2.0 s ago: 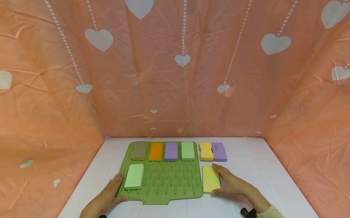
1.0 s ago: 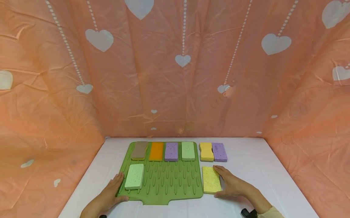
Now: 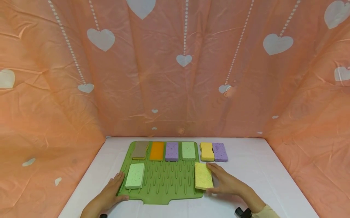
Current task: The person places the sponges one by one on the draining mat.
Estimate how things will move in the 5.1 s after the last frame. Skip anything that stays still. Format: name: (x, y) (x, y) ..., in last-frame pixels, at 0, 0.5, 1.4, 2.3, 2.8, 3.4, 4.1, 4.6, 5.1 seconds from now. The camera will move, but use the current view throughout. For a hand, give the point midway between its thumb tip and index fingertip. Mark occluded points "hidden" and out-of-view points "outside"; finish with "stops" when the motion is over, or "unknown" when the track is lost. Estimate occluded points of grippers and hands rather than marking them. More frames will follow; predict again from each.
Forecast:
pale yellow rectangular sponge: (203, 176) (193, 174) (179, 173) (166, 173) (161, 174) (157, 174) (154, 176) hidden hidden
right hand: (205, 177) (195, 175) (180, 175) (167, 175) (161, 176) (157, 176) (154, 177) unknown

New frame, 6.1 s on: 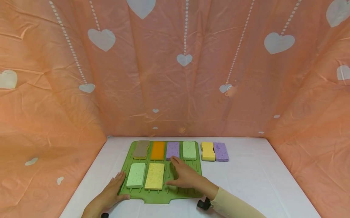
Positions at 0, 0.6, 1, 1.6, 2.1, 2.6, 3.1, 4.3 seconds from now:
right hand: (166, 171) (174, 168) (181, 166) (193, 162) (203, 158) (209, 153) (214, 151) (218, 152)

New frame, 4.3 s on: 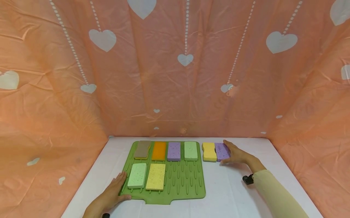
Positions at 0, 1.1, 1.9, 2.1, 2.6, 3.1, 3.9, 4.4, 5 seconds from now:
purple rectangular sponge: (223, 151) (225, 151) (219, 151) (217, 153) (209, 157) (202, 162) (192, 168) (185, 172) (179, 174)
right hand: (220, 152) (225, 153) (220, 154) (217, 155) (210, 160) (202, 164) (193, 170) (185, 173) (179, 175)

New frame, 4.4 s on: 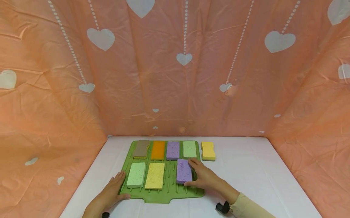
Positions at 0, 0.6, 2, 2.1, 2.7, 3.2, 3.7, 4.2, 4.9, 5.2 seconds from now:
purple rectangular sponge: (184, 171) (178, 173) (173, 174) stops
right hand: (184, 172) (178, 174) (172, 176) (172, 176) (174, 175) (182, 169) (191, 162) (199, 156) (205, 151) (206, 150)

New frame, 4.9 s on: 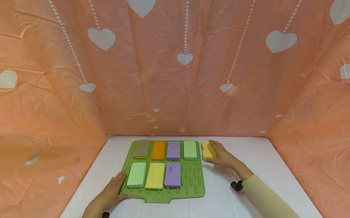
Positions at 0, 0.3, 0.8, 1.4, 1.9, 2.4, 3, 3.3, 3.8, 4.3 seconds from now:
yellow wavy-edged scouring sponge: (208, 150) (209, 150) (209, 150) (209, 150) (208, 150) (209, 151) (207, 156) (204, 161) (200, 167) (194, 171)
right hand: (205, 151) (206, 150) (207, 150) (208, 150) (209, 150) (210, 152) (208, 157) (204, 161) (200, 167) (194, 171)

